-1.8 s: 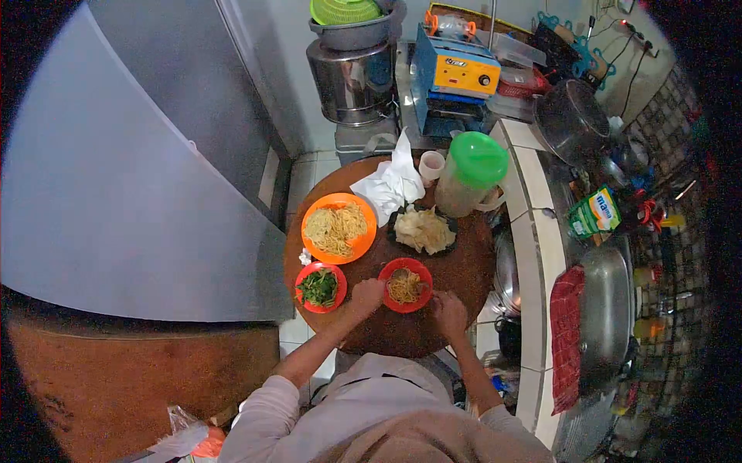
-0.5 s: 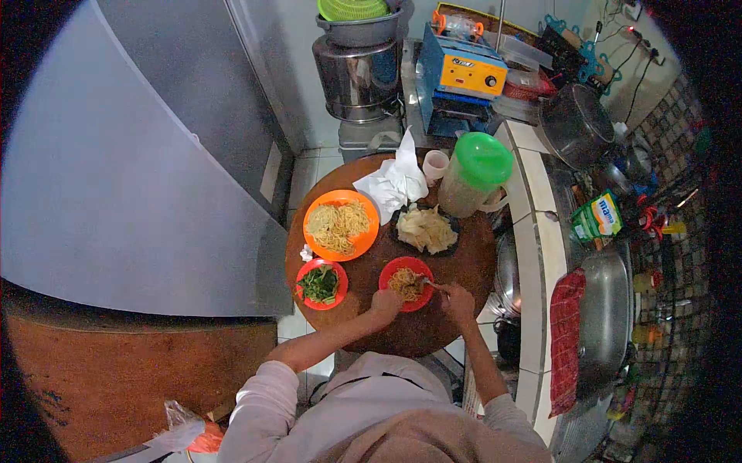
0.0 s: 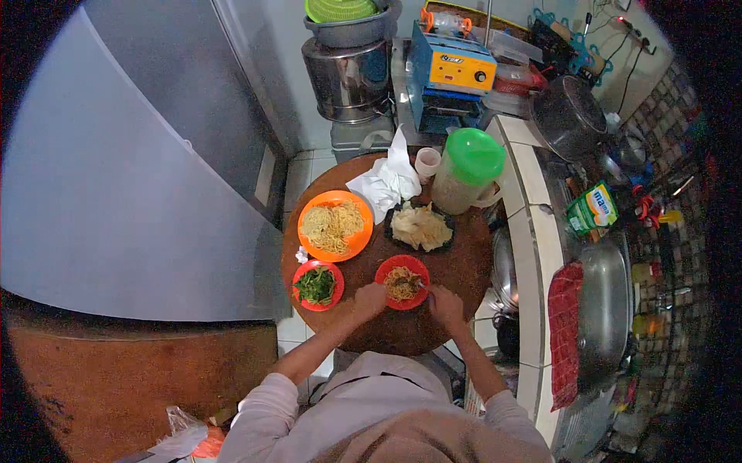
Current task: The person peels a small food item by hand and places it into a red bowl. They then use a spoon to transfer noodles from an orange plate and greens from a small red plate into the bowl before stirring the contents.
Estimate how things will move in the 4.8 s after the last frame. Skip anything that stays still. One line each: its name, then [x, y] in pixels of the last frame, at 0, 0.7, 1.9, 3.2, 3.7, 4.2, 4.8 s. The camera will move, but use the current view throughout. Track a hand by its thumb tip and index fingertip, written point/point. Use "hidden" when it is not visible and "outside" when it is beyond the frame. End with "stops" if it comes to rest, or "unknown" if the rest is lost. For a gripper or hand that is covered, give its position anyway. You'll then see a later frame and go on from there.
metal spoon: [393, 285] [376, 285] [371, 280] [298, 296] [304, 296] stops
metal fork: [423, 287] [427, 289] [423, 280] [351, 280] [332, 283] [336, 290] [334, 289]
left hand: [381, 294]/[379, 296] [369, 290]/[367, 291] [358, 295]/[361, 293] [293, 311]/[289, 315] [302, 309]/[298, 312] stops
right hand: [433, 297]/[431, 288] [434, 294]/[434, 289] [435, 294]/[428, 295] [373, 293]/[369, 283] [348, 291]/[338, 279] [355, 304]/[346, 290] [359, 305]/[346, 291]

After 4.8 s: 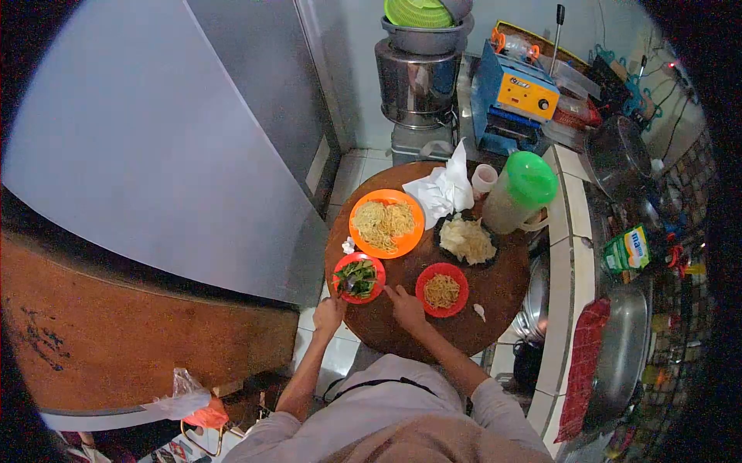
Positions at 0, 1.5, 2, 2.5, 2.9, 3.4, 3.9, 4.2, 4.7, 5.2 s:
right hand: [399, 304]/[389, 287] [400, 302]/[390, 288] [402, 289]/[395, 278] [402, 291]/[396, 280] [396, 290]/[393, 283] stops

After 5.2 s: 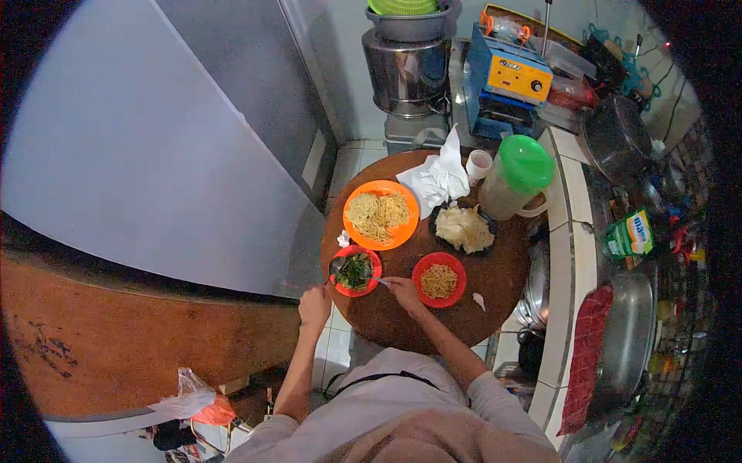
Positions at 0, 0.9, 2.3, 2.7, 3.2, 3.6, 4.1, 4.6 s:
metal spoon: [333, 272] [346, 283] [368, 235] [367, 237] [364, 238] [368, 236] [366, 236] [376, 237]
metal fork: [376, 279] [378, 269] [385, 240] [398, 237] [408, 224] [394, 227] [407, 224] [404, 229]
left hand: [325, 287]/[322, 292] [341, 296]/[335, 296] [359, 253]/[356, 252] [357, 254]/[357, 253] [359, 252]/[358, 250] [361, 254]/[357, 253] [358, 254]/[358, 251] [365, 255]/[365, 248]
right hand: [387, 284]/[382, 280] [390, 280]/[387, 271] [401, 249]/[391, 240] [419, 249]/[403, 236] [425, 233]/[411, 222] [413, 238]/[402, 230] [429, 232]/[415, 223] [415, 227]/[420, 230]

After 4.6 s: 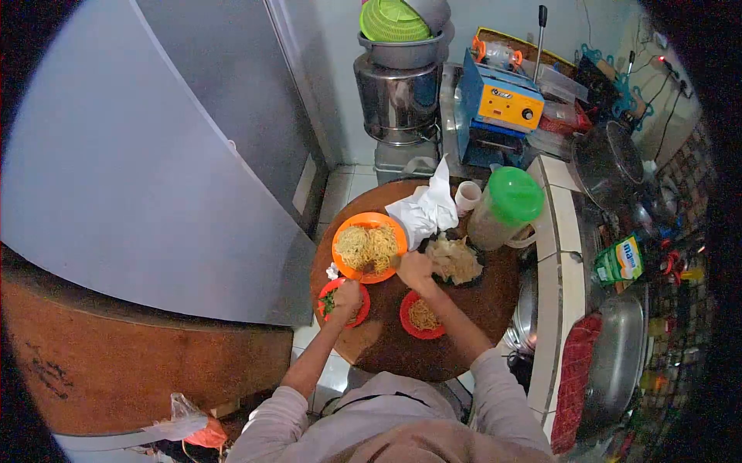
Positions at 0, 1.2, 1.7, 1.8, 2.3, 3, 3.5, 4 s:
metal spoon: [364, 271] [355, 257] [348, 246] [348, 245] [344, 235] [342, 221] stops
metal fork: [392, 264] [391, 255] [389, 242] [389, 240] [385, 225] [387, 211] [387, 199] [387, 206]
clump of yellow noodles: [380, 248] [374, 247] [369, 241] [367, 239] [363, 223] [361, 207] stops
left hand: [353, 289]/[354, 281] [348, 278]/[348, 271] [341, 268]/[342, 259] [340, 266]/[341, 256] [336, 258]/[338, 248] [333, 250]/[335, 239] stops
right hand: [403, 263]/[407, 265] [402, 257]/[400, 255] [401, 244]/[398, 246] [401, 243]/[398, 243] [402, 230]/[396, 230] [404, 211]/[396, 210] [407, 199]/[399, 199] [409, 204]/[402, 204]

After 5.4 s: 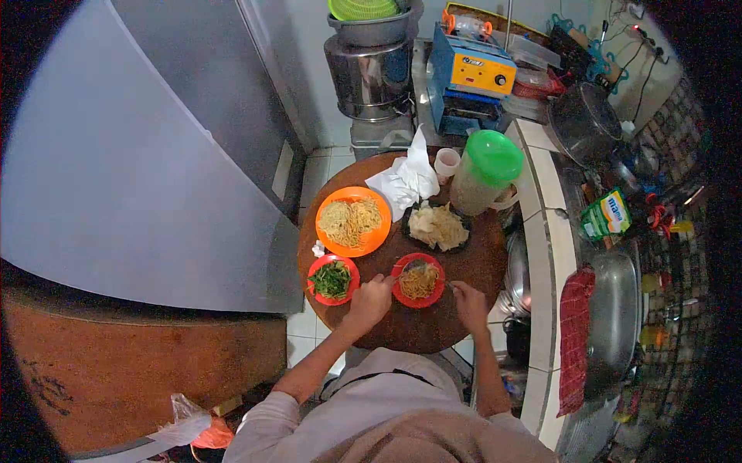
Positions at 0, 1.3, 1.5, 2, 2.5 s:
metal spoon: [400, 272] [386, 273] [386, 275] [378, 278] [375, 277]
metal fork: [441, 281] [429, 285] [427, 289] [418, 286] [427, 282]
left hand: [388, 289]/[389, 282] [373, 291]/[373, 287] [374, 293]/[372, 289] [366, 294]/[365, 293] [361, 292]/[360, 290]
right hand: [455, 292]/[454, 286] [439, 295]/[432, 281] [438, 302]/[431, 288] [437, 303]/[429, 290] [435, 287]/[434, 282]

